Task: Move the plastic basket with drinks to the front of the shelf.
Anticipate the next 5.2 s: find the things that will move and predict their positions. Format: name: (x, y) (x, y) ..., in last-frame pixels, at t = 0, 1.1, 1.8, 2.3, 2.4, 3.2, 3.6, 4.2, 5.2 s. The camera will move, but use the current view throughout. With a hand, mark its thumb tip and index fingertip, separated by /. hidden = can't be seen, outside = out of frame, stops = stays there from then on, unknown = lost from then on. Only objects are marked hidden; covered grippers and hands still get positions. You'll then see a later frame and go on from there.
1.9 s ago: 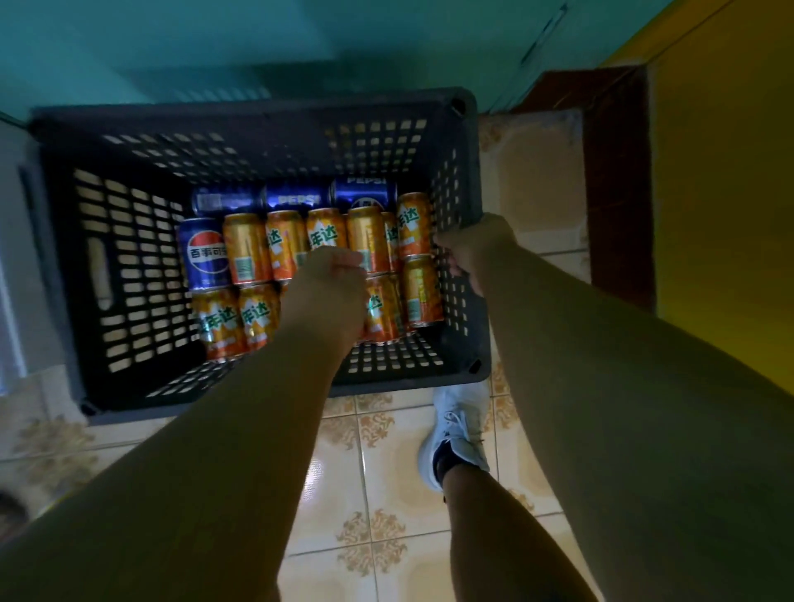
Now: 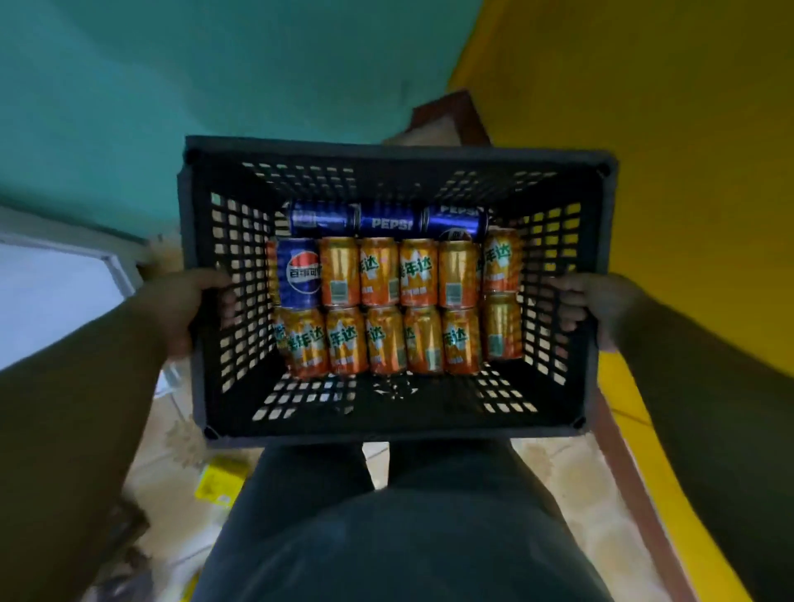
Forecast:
black plastic basket with drink cans: (395, 293) outside outside outside outside outside outside outside outside
orange Mirinda can: (340, 272) outside outside outside outside outside outside outside outside
orange Mirinda can: (378, 272) outside outside outside outside outside outside outside outside
orange Mirinda can: (418, 272) outside outside outside outside outside outside outside outside
orange Mirinda can: (458, 274) outside outside outside outside outside outside outside outside
left hand: (230, 284)/(228, 288) outside outside outside outside outside outside outside outside
right hand: (547, 282)/(560, 288) outside outside outside outside outside outside outside outside

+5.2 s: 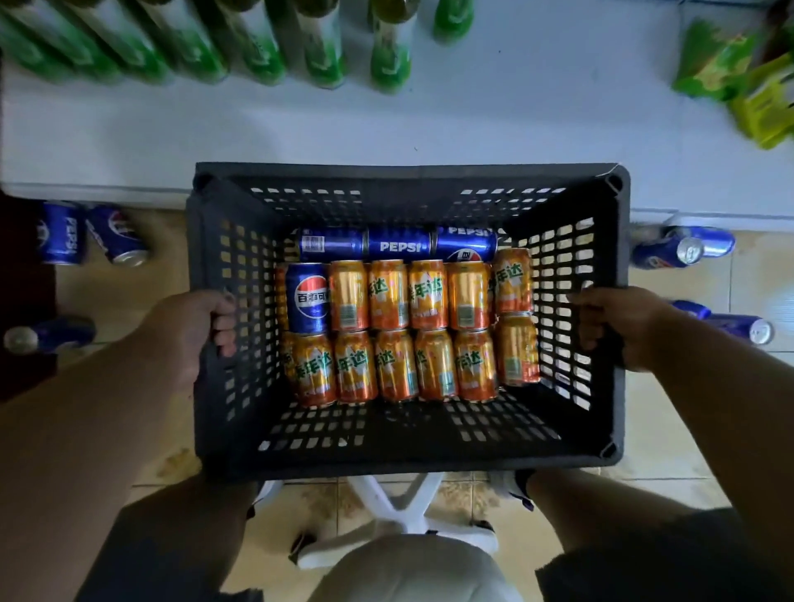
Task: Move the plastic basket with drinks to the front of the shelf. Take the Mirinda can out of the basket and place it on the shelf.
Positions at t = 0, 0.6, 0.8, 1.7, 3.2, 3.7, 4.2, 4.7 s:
black plastic basket with drink cans: (409, 320) (416, 305) (411, 302) (423, 246) (441, 230) stops
orange Mirinda can: (347, 295) (367, 286) (369, 290) (360, 327) (341, 300) outside outside hidden
orange Mirinda can: (388, 294) (399, 286) (399, 288) (397, 304) (401, 281) stops
orange Mirinda can: (428, 294) (434, 288) (435, 291) (431, 318) (423, 318) (423, 318) (423, 318) hidden
orange Mirinda can: (469, 295) (471, 290) (472, 296) (465, 338) hidden hidden hidden hidden
left hand: (228, 313)/(225, 309) (261, 292)/(261, 290) (264, 294)/(270, 294) (290, 347)/(251, 305) (345, 332)/(327, 283) outside/(101, 401) outside unknown
right hand: (566, 306)/(584, 303) (558, 297)/(568, 294) (556, 297)/(564, 297) (531, 339)/(583, 324) (331, 287)/(354, 278) unknown

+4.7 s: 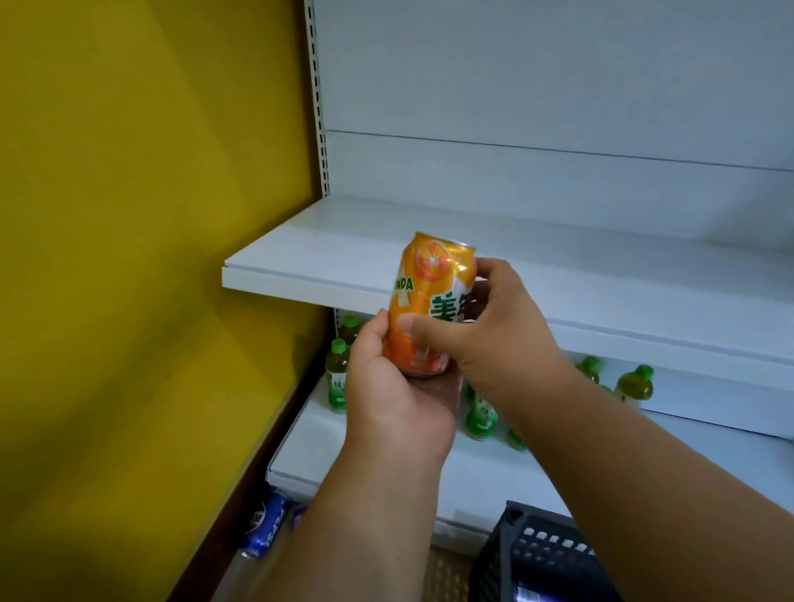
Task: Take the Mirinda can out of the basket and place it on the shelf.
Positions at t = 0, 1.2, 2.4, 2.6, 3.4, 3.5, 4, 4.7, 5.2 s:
orange Mirinda can: (428, 304) (406, 193) (402, 180) stops
orange Mirinda can: outside outside outside outside outside outside outside outside (610, 490)
left hand: (391, 307)/(436, 302) (400, 216)/(396, 206) (384, 191)/(393, 180) (388, 192)/(392, 185) (591, 306)/(609, 277) (688, 430)/(708, 402) outside outside (594, 432)/(615, 455)
right hand: (397, 325)/(445, 267) (380, 203)/(410, 180) (391, 201)/(400, 179) (391, 203)/(399, 184) (589, 371)/(640, 271) (670, 490)/(747, 410) outside outside (600, 446)/(640, 442)

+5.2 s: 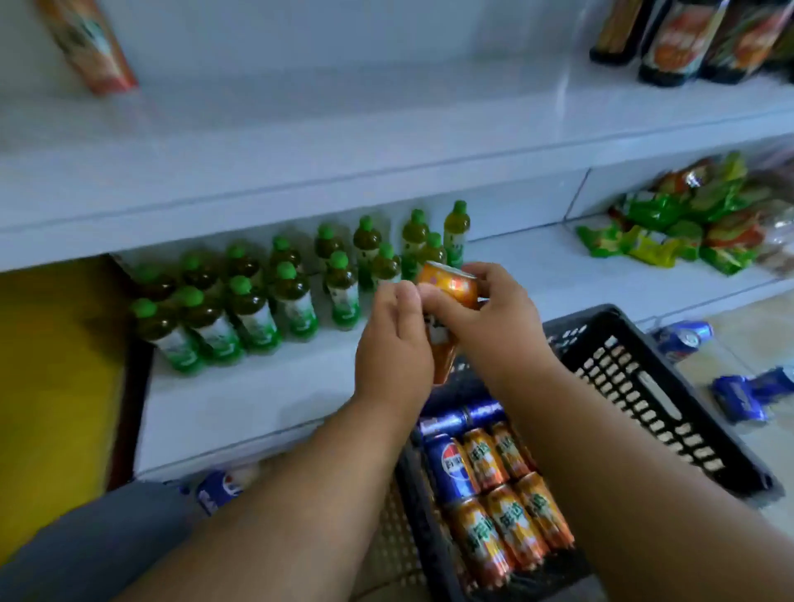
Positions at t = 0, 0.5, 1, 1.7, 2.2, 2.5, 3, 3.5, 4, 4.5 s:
orange Mirinda can: (443, 317) (3, 50) (149, 40) (144, 32) (149, 30) (143, 28) (139, 34) stops
left hand: (408, 273)/(434, 285) outside (111, 2)/(124, 15) (108, 37)/(112, 18) (113, 50)/(128, 33) (99, 35)/(120, 29) outside (575, 357)/(591, 326) (526, 399)/(532, 388) (494, 436)/(497, 417)
right hand: (418, 284)/(454, 264) outside (136, 32)/(146, 7) (128, 30)/(153, 14) (122, 32)/(148, 27) (104, 22)/(149, 13) outside (598, 364)/(615, 314) (537, 406)/(547, 381) (516, 439)/(508, 398)

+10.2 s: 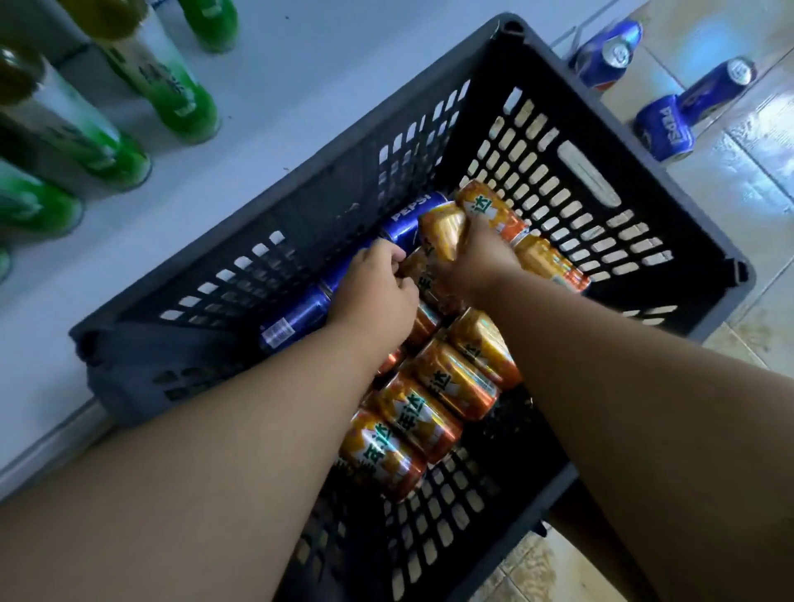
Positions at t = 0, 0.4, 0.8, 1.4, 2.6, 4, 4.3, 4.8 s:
orange Mirinda can: (448, 238) (347, 263) hidden hidden hidden hidden hidden hidden
left hand: (406, 274)/(404, 254) (247, 174)/(364, 217) unknown
right hand: (430, 262)/(464, 222) (338, 146)/(280, 231) unknown

